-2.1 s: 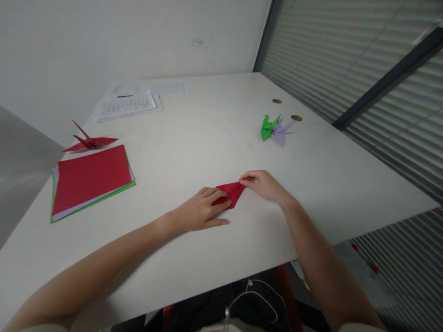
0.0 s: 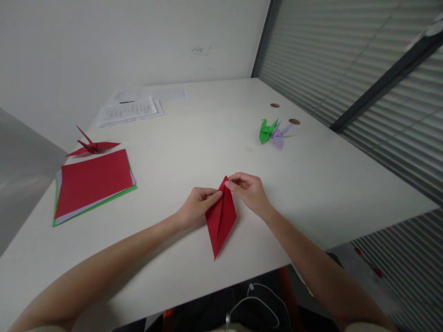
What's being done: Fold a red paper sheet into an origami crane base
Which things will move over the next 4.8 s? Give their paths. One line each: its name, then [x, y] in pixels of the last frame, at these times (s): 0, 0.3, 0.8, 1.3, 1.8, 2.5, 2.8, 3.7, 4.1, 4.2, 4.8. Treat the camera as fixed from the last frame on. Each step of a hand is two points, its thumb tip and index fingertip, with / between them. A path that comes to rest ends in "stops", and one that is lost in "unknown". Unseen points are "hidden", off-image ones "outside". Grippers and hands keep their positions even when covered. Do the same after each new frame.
red diamond-shaped folded paper: [221, 217] [224, 220] [224, 223] [227, 222] [232, 214] [227, 219] [228, 224] [227, 226] [224, 228] [223, 228] [223, 215]
left hand: [227, 191]/[229, 202] [227, 192]/[229, 204] [226, 195]/[229, 200] [228, 194]/[231, 201] [232, 200]/[237, 206] [226, 192]/[229, 195] [224, 189]/[229, 195] [227, 193]/[231, 195] [227, 192]/[231, 196] [227, 192]/[231, 197] [214, 193]/[213, 179]
right hand: [225, 182]/[225, 184] [223, 185]/[225, 186] [222, 185]/[225, 184] [223, 185]/[227, 183] [230, 179]/[235, 172] [224, 183]/[221, 180] [221, 187]/[221, 182] [222, 189]/[224, 188] [222, 190]/[224, 189] [222, 190]/[224, 190] [225, 198]/[224, 192]

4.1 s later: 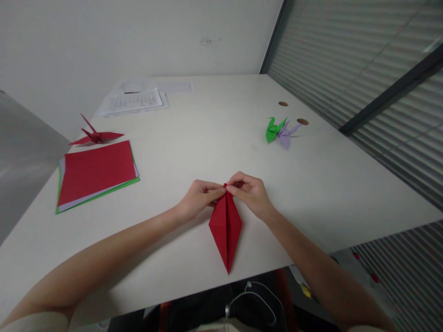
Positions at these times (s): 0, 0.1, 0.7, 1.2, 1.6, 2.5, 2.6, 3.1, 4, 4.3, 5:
red diamond-shaped folded paper: [226, 226] [225, 226] [224, 213] [222, 221] [228, 197] [228, 190] [228, 189] [227, 189] [227, 190] [227, 189] [221, 200]
left hand: [231, 190]/[234, 194] [231, 190]/[234, 195] [217, 190]/[217, 175] [220, 225]/[231, 197] [227, 222]/[229, 200] [219, 232]/[233, 212] [220, 237]/[234, 213] [220, 239]/[233, 215] [219, 235]/[228, 217] [217, 231]/[227, 218] [221, 220]/[223, 194]
right hand: [226, 188]/[228, 187] [226, 188]/[228, 187] [228, 195]/[227, 190] [226, 225]/[223, 205] [229, 205]/[233, 189] [233, 197]/[230, 181] [233, 196]/[230, 180] [232, 197]/[230, 179] [232, 197]/[229, 180] [232, 197]/[229, 180] [226, 210]/[220, 187]

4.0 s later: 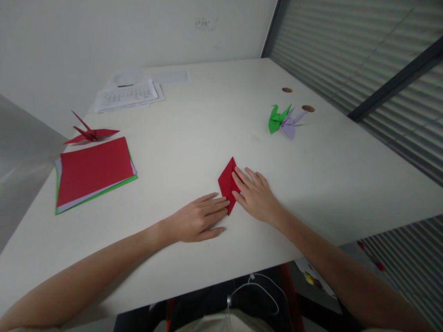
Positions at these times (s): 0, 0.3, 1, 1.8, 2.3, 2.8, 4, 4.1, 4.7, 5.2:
red diamond-shaped folded paper: [229, 184] [228, 184] [223, 196] [223, 209] stops
left hand: [222, 231]/[231, 213] [220, 228]/[230, 213] [223, 216]/[224, 189] [215, 206]/[219, 189] [214, 209]/[217, 192] [214, 208]/[215, 189] [215, 208]/[218, 190] stops
right hand: [234, 191]/[231, 174] [234, 192]/[230, 175] [228, 205]/[222, 182] [232, 218]/[218, 193] stops

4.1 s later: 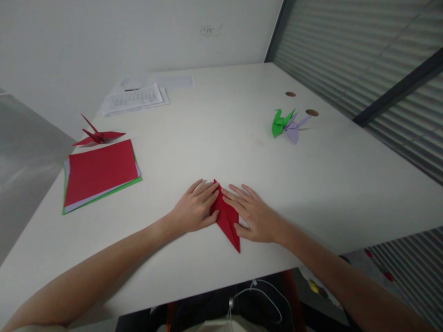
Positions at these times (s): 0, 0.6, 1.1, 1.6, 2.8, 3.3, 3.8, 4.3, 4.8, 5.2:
red diamond-shaped folded paper: [226, 214] [225, 214] [226, 214] [226, 214] [225, 214] [225, 193] [225, 190] stops
left hand: [218, 211]/[221, 193] [217, 211]/[221, 193] [218, 211]/[222, 195] [218, 210]/[220, 194] [224, 226]/[229, 191] [227, 229]/[233, 208] [230, 248]/[238, 211] [231, 252]/[235, 213] [228, 228]/[224, 201] [226, 227]/[224, 201]
right hand: [235, 223]/[221, 198] [235, 223]/[221, 198] [234, 223]/[222, 197] [235, 223]/[221, 198] [238, 226]/[226, 202] [239, 207]/[227, 196] [223, 185]/[221, 172] [223, 185]/[221, 172] [223, 184]/[221, 172] [226, 182]/[232, 192]

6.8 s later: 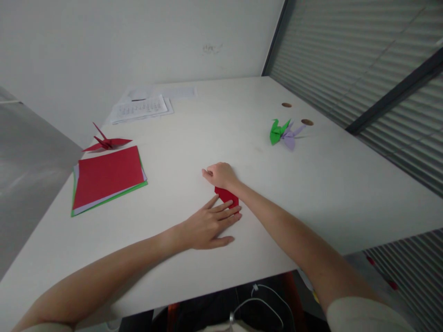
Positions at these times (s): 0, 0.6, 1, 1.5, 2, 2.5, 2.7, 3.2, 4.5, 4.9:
red diamond-shaped folded paper: [228, 195] [227, 188] [226, 189] [227, 190] [219, 196] [215, 188] [213, 188] [213, 188] [216, 188] [218, 189]
left hand: [233, 241]/[244, 216] [232, 241]/[242, 218] [233, 241]/[243, 217] [233, 241]/[243, 217] [229, 227]/[229, 205] [211, 198]/[213, 191] [214, 202]/[210, 196] [213, 198]/[212, 196] [217, 206]/[221, 203] [216, 207]/[221, 201]
right hand: [202, 170]/[210, 178] [226, 141]/[236, 158] [225, 155]/[234, 171] [220, 141]/[229, 158] [216, 174]/[218, 178] [222, 197]/[217, 190] [220, 197]/[216, 193] [218, 197]/[215, 197] [220, 186]/[224, 186] [223, 187]/[228, 187]

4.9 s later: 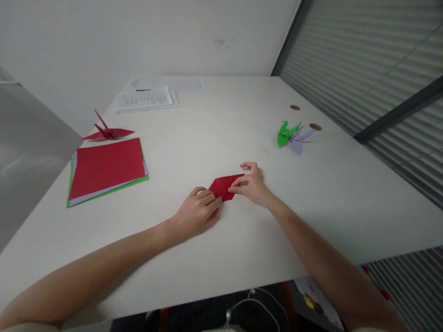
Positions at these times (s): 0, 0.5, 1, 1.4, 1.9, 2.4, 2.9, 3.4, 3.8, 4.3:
right hand: [226, 187]/[231, 187] [226, 186]/[231, 187] [225, 184]/[231, 187] [225, 184]/[231, 187] [224, 184]/[230, 187] [224, 184]/[230, 187] [225, 184]/[230, 187] [224, 184]/[231, 187] [225, 182]/[235, 186] [229, 180]/[240, 177]

